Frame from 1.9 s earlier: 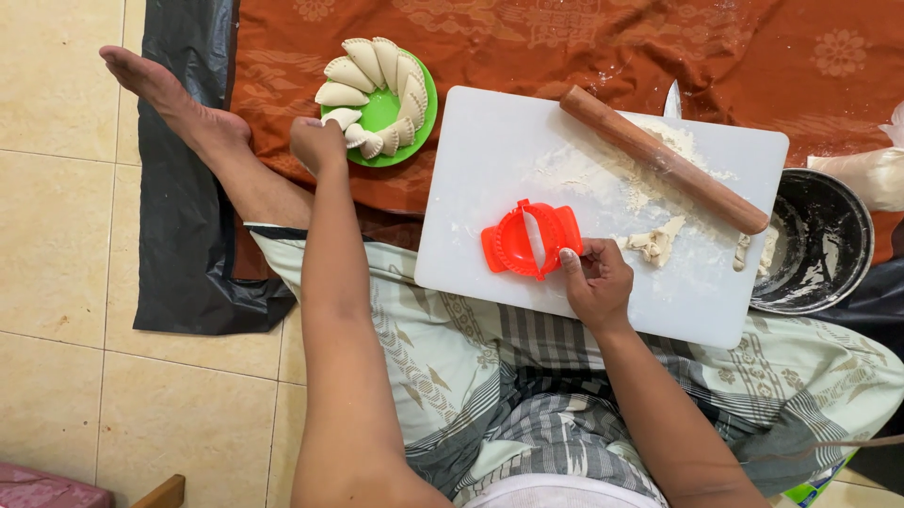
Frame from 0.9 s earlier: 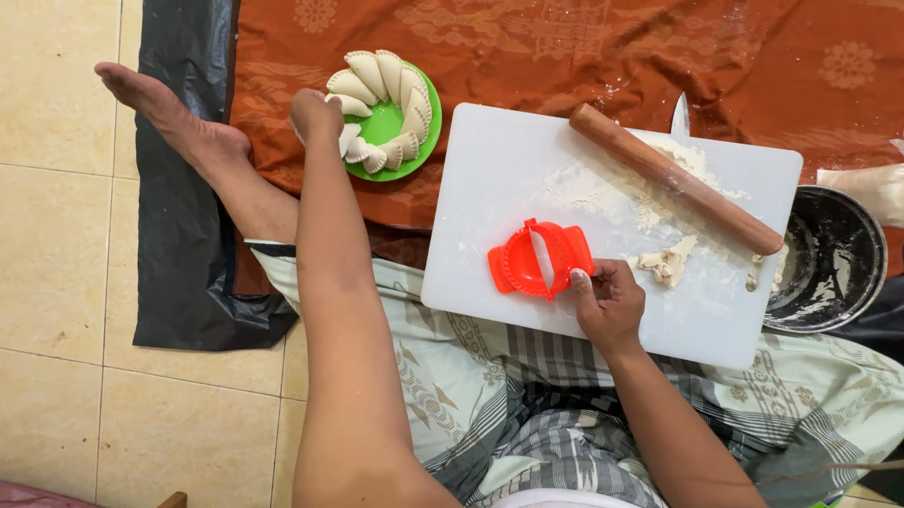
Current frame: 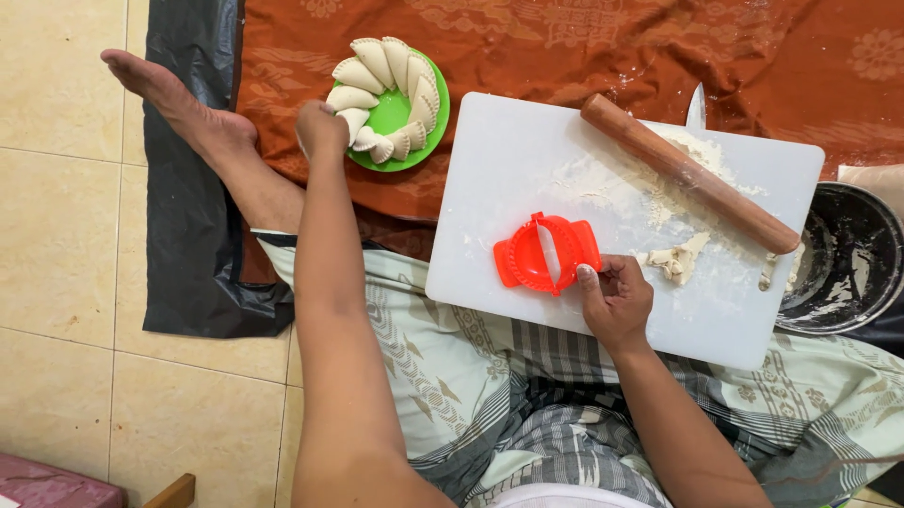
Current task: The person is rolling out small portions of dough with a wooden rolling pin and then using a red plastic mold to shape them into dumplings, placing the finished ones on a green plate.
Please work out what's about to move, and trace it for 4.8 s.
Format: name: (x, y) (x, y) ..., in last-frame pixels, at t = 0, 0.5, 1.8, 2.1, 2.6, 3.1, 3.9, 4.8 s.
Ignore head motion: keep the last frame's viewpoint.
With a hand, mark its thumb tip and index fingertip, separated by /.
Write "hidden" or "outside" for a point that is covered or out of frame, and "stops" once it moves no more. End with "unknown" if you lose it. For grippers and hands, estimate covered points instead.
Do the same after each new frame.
green plastic plate: (394, 109) (394, 109) (390, 112) (391, 112) (388, 108) (417, 162) (528, 224) (531, 219)
red plastic dumpling mold: (547, 254) (543, 253) (544, 255) (545, 256) (563, 241) (585, 279) (590, 289) (590, 289)
crimped dumpling: (353, 121) (467, 229) stops
left hand: (333, 120)/(332, 113) (336, 96)/(326, 96) (323, 118)/(329, 111) (342, 154)/(331, 128) (348, 150)/(334, 125) (359, 210)/(336, 172) (465, 177)/(458, 141) (488, 169)/(488, 152)
right hand: (580, 270)/(593, 271) (578, 268)/(590, 267) (578, 271)/(591, 272) (580, 272)/(591, 271) (601, 262)/(614, 258) (637, 280)/(650, 270) (602, 242)/(612, 237) (545, 155)/(532, 127)

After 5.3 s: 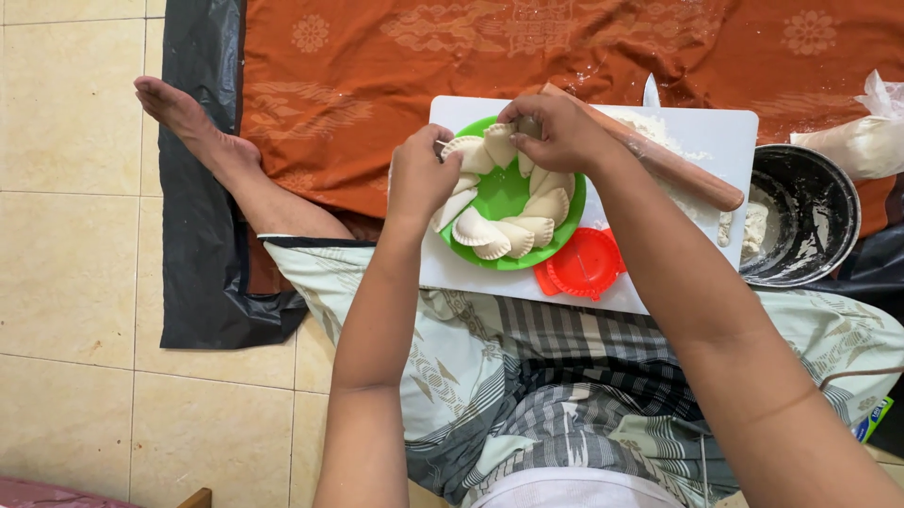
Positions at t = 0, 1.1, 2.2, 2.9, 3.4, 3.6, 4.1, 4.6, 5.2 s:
left hand: (455, 158)/(450, 141) (458, 143)/(459, 146) (493, 134)/(484, 121) (477, 129)/(475, 124) (510, 128)/(504, 110) (519, 137)/(510, 129) (512, 120)/(504, 118) (515, 112)/(514, 95) (537, 151)/(536, 145)
right hand: (523, 143)/(507, 122) (512, 136)/(494, 125) (520, 138)/(505, 105) (523, 148)/(513, 123) (545, 151)/(544, 120) (546, 160)/(541, 128) (554, 176)/(547, 153) (554, 176)/(550, 150) (562, 194)/(568, 165)

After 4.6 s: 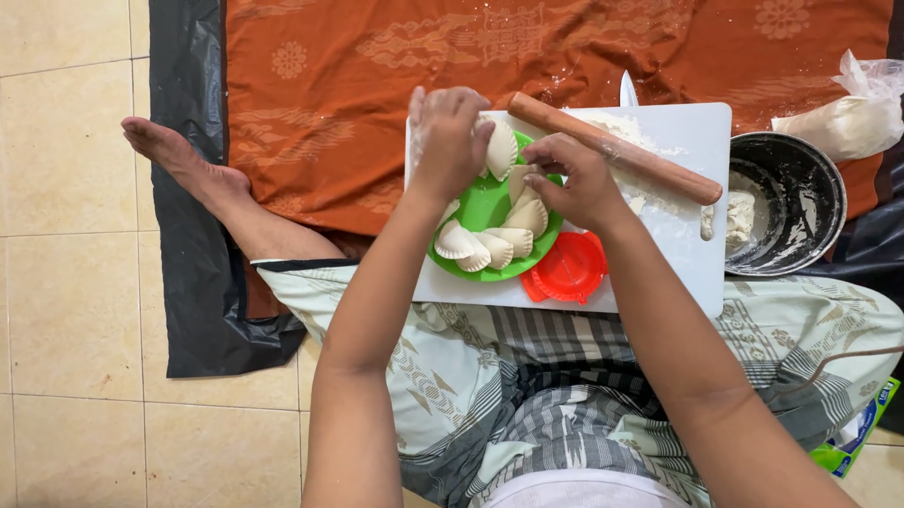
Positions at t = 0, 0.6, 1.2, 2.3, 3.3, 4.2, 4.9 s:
left hand: (489, 125)/(486, 108) (516, 159)/(515, 153) (508, 144)/(506, 139) (515, 194)/(521, 185) (505, 189)/(512, 176) (531, 170)/(537, 160) (501, 238)/(512, 231)
right hand: (533, 184)/(526, 158) (543, 200)/(546, 171) (548, 211)/(528, 202) (543, 213)/(535, 210) (533, 202)/(535, 193) (521, 252)/(521, 239) (534, 234)/(540, 224)

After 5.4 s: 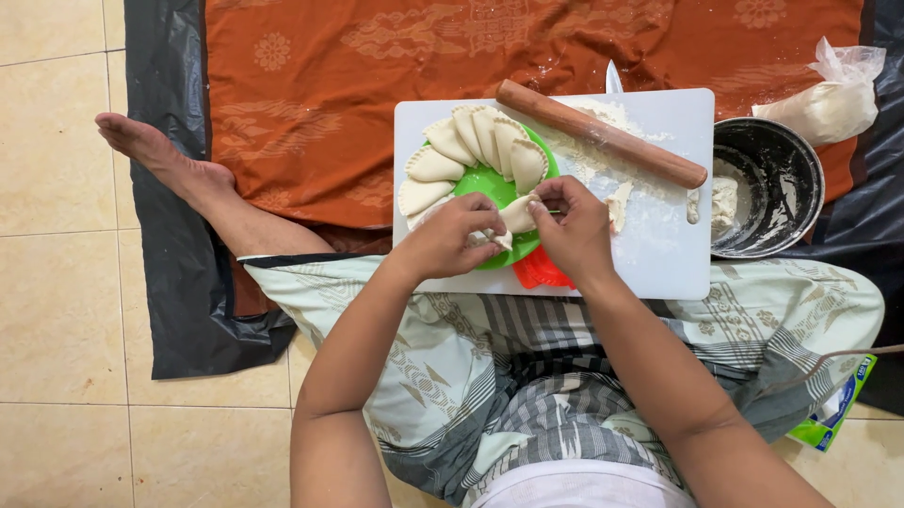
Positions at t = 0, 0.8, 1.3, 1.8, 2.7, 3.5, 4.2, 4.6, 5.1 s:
green plastic plate: (482, 195) (482, 195) (482, 195) (482, 195) (482, 195) (482, 195) (482, 195) (478, 194) (489, 161)
crimped dumpling: hidden hidden (475, 243) (505, 232) (516, 249) (510, 236) (594, 32) stops
left hand: (495, 253)/(500, 237) (531, 203)/(530, 191) (477, 259)/(491, 221) (452, 226)/(461, 204) (525, 267)/(503, 242) (523, 264)/(495, 231) (408, 210)/(406, 203) (402, 210)/(409, 188) (400, 185)/(404, 147)
right hand: (534, 207)/(538, 195) (558, 147)/(557, 129) (520, 233)/(526, 217) (512, 246)/(516, 225) (540, 217)/(549, 190) (537, 225)/(535, 201) (573, 205)/(577, 186) (555, 208)/(557, 183) (564, 175)/(560, 148)

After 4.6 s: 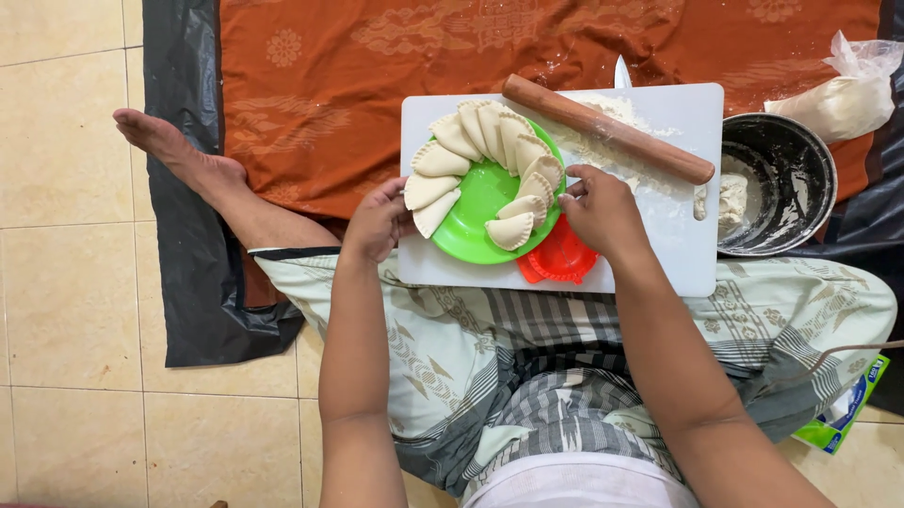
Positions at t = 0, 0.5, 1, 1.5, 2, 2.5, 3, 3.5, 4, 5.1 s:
green plastic plate: (489, 188) (499, 155) outside (573, 21) (579, 26) (582, 10) stops
red plastic dumpling mold: (561, 250) (561, 250) (561, 250) (561, 250) (561, 250) (564, 233) (498, 187) (465, 172) stops
small dough scrap: (625, 202) (625, 202) (625, 202) (625, 202) (625, 202) (625, 202) (589, 207) (606, 198) (609, 190) (608, 202)
left hand: (411, 202)/(419, 180) (410, 177)/(414, 139) (433, 131)/(441, 117) (398, 169)/(402, 153) (402, 173)/(407, 159) (550, 229)/(537, 180) (521, 218)/(505, 164) (640, 240)/(637, 189) (646, 224)/(644, 192) (640, 228)/(638, 206)
right hand: (566, 203)/(569, 177) (576, 169)/(573, 142) outside (629, 12)/outside (623, 30)/(628, 36) (675, 40)/outside (612, 217)/(610, 190) (802, 144)/(829, 130) (759, 170)/(769, 172) (736, 186)/(748, 177)

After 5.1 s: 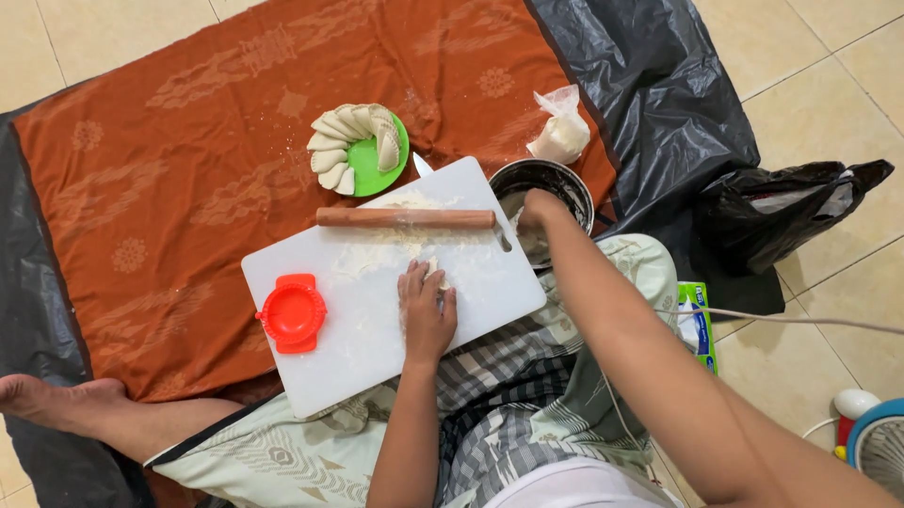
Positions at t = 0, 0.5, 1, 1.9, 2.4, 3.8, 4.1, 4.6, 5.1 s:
large lump of dough: hidden (528, 226) (536, 226) (537, 227) (534, 226) (540, 211) (540, 209) (531, 213) (532, 212)
right hand: (520, 225)/(529, 215) (529, 213)/(523, 204) (534, 224)/(538, 203) (544, 211)/(552, 205) (544, 227)/(546, 210) (554, 192)/(572, 183) (556, 189)/(574, 180) (540, 211)/(541, 184) (537, 213)/(549, 200)

